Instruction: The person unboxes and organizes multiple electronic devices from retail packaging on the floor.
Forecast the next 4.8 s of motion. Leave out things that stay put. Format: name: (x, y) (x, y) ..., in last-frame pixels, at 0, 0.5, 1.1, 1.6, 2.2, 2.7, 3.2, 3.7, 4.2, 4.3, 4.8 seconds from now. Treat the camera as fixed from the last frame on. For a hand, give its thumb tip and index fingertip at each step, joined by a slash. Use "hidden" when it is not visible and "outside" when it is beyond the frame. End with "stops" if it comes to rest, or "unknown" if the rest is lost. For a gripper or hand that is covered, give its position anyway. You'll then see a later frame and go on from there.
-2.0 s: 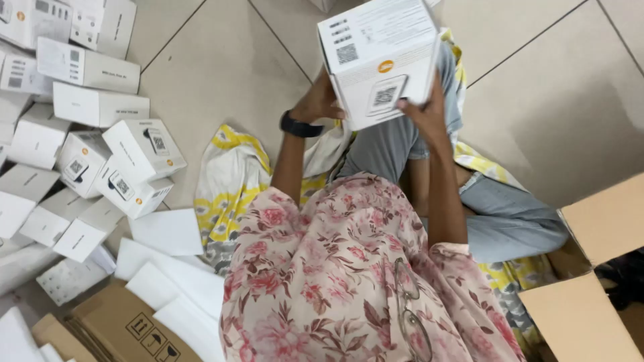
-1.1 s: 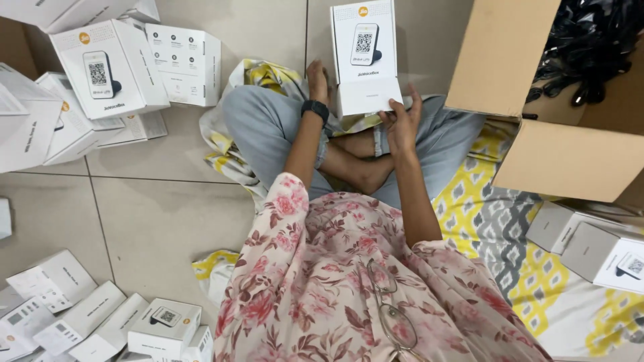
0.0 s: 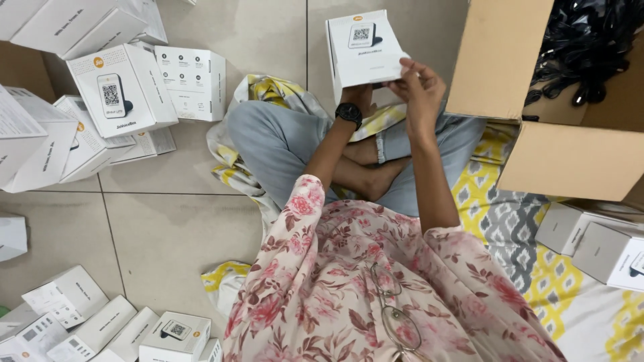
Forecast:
white JioVoiceBox retail box: (364, 52) (355, 54) (353, 63) (353, 74) (341, 95) (359, 97) stops
coiled black cable: hidden hidden hidden hidden hidden hidden hidden (531, 95) (396, 73) (375, 85) (341, 96)
power adapter in translucent wrap: hidden hidden hidden hidden hidden hidden hidden (495, 80) (335, 139) (330, 136) (336, 131)
left hand: (380, 110)/(375, 75) (368, 105)/(359, 99) (351, 104)/(350, 91) (356, 122)/(357, 115) (388, 129)/(393, 116) (524, 118)/(531, 95) (513, 124)/(509, 109) (464, 106)/(467, 104) (336, 127)/(336, 127) (330, 124)/(333, 118) (344, 111)/(316, 85)
right hand: (405, 71)/(400, 65) (378, 6)/outside (367, 77)/(348, 34) (357, 94)/(356, 88) (495, 83)/(497, 70) (545, 45)/(552, 28) outside (525, 100)/(552, 63) (401, 85)/(401, 68) (382, 90)/(380, 75) (344, 154)/(353, 103)

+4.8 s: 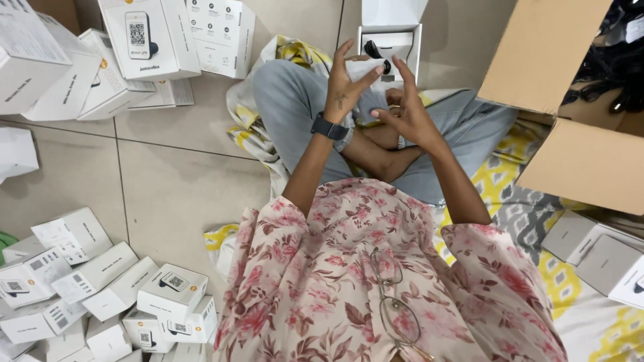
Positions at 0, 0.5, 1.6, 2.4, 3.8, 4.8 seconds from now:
white JioVoiceBox retail box: (389, 52) (389, 52) (389, 64) (396, 66) (391, 68) (395, 49)
power adapter in translucent wrap: (367, 90) (376, 120) (397, 68) (395, 64) hidden hidden
left hand: (379, 71)/(354, 39) (371, 101)/(383, 97) (370, 56)/(375, 48) (379, 67)/(388, 40) (376, 51)/(379, 42) outside
right hand: (373, 116)/(391, 61) (376, 133)/(375, 100) (399, 65)/(400, 72) (389, 70)/(402, 60) (388, 71)/(387, 63) outside

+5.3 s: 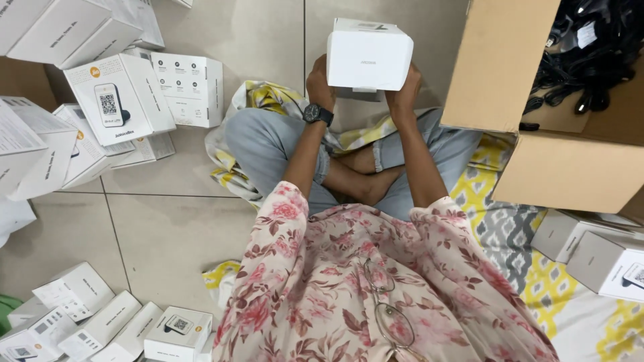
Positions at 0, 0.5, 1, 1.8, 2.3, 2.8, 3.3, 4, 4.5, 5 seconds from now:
white JioVoiceBox retail box: (368, 58) (364, 69) (359, 74) (363, 63) (452, 109) (529, 302) (521, 307) stops
white JioVoiceBox retail box: (118, 98) (118, 98) (118, 98) (118, 98) (118, 98) (118, 98) (130, 98) (151, 100) (324, 67) (348, 104)
left hand: (330, 71)/(331, 54) (325, 85)/(316, 63) (341, 76)/(323, 54) (344, 51)/(329, 51) (390, 124)/(377, 109) (464, 266)/(475, 254) (283, 141)/(278, 125) (127, 121)/(111, 120) (291, 117)/(261, 77) (321, 147)/(325, 147)
right hand: (389, 68)/(393, 67) (391, 95)/(398, 81) (371, 86)/(394, 62) (384, 63)/(396, 53) (417, 153)/(444, 149) (485, 277)/(494, 287) (437, 159)/(465, 151) (156, 132)/(180, 111) (347, 114)/(337, 104) (371, 152)/(371, 138)

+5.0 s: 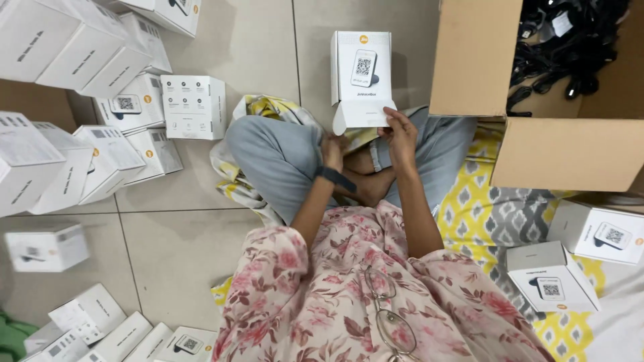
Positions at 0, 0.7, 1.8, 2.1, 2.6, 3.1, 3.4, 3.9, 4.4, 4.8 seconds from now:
white JioVoiceBox retail box: (362, 75) (363, 78) (356, 88) (356, 87) (364, 87) stops
coiled black cable: hidden hidden hidden hidden hidden hidden outside (394, 66) (362, 75) (362, 75)
power adapter in translucent wrap: hidden hidden hidden hidden hidden hidden outside (347, 116) (339, 114) (354, 150)
left hand: (338, 129)/(342, 129) (374, 118)/(369, 92) (357, 135)/(355, 126) (371, 129)/(376, 118) (500, 127)/(511, 99) (496, 142)/(496, 122) (493, 129)/(500, 110) (355, 115)/(358, 109) (338, 111)/(335, 112) (344, 139)/(351, 132)
right hand: (388, 117)/(388, 105) (390, 98)/(388, 87) (355, 115)/(349, 106) (414, 89)/(407, 76) (516, 57)/(532, 35) unknown

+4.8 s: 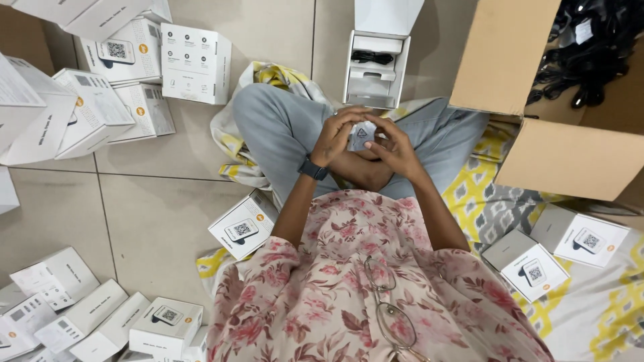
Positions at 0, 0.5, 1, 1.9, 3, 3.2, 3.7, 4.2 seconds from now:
white JioVoiceBox retail box: (375, 68) (375, 68) (379, 81) (381, 79) (374, 83) (372, 87) (377, 82) (381, 76)
power adapter in translucent wrap: (362, 135) (383, 106) (374, 80) (379, 71) hidden hidden hidden hidden
left hand: (353, 123)/(361, 116) (369, 101)/(370, 87) (358, 71)/(381, 33) (363, 76)/(381, 34) (363, 59)/(375, 31) (353, 67)/(365, 43) (363, 98)/(378, 41) (358, 21)/(357, 10)
right hand: (367, 144)/(371, 112) (383, 113)/(387, 100) (376, 78)/(380, 83) (387, 80)/(389, 67) (364, 81)/(368, 65) (369, 66)/(370, 61) (414, 28)/(424, 21) (418, 28)/(433, 20)

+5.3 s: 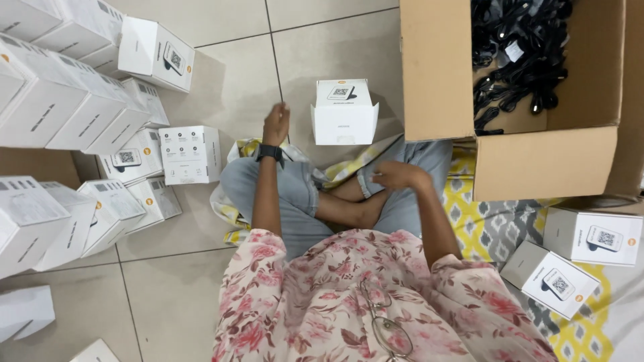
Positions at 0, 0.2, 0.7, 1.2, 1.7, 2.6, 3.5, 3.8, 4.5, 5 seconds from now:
white JioVoiceBox retail box: (344, 111) (344, 111) (344, 130) (345, 95) (340, 82) (539, 237) hidden hidden (564, 331) (564, 331)
white JioVoiceBox retail box: (237, 292) (237, 292) (237, 292) (237, 292) (237, 292) (237, 292) (237, 292) (228, 311) (309, 125) (329, 129)
left hand: (289, 106)/(285, 103) (305, 80)/(290, 78) (325, 134)/(324, 133) (324, 73)/(321, 75) (321, 67)/(316, 76) (493, 232)/(503, 198) (168, 300)/(153, 305) (195, 332)/(210, 319) (289, 150)/(301, 144) (324, 182)/(325, 175)
right hand: (370, 180)/(384, 183) (370, 78)/(376, 74) (359, 132)/(364, 123) (371, 74)/(367, 80) (358, 67)/(360, 63) (529, 283)/(536, 281) (248, 274)/(242, 268) (227, 320)/(221, 294) (314, 180)/(298, 148) (339, 173)/(325, 156)

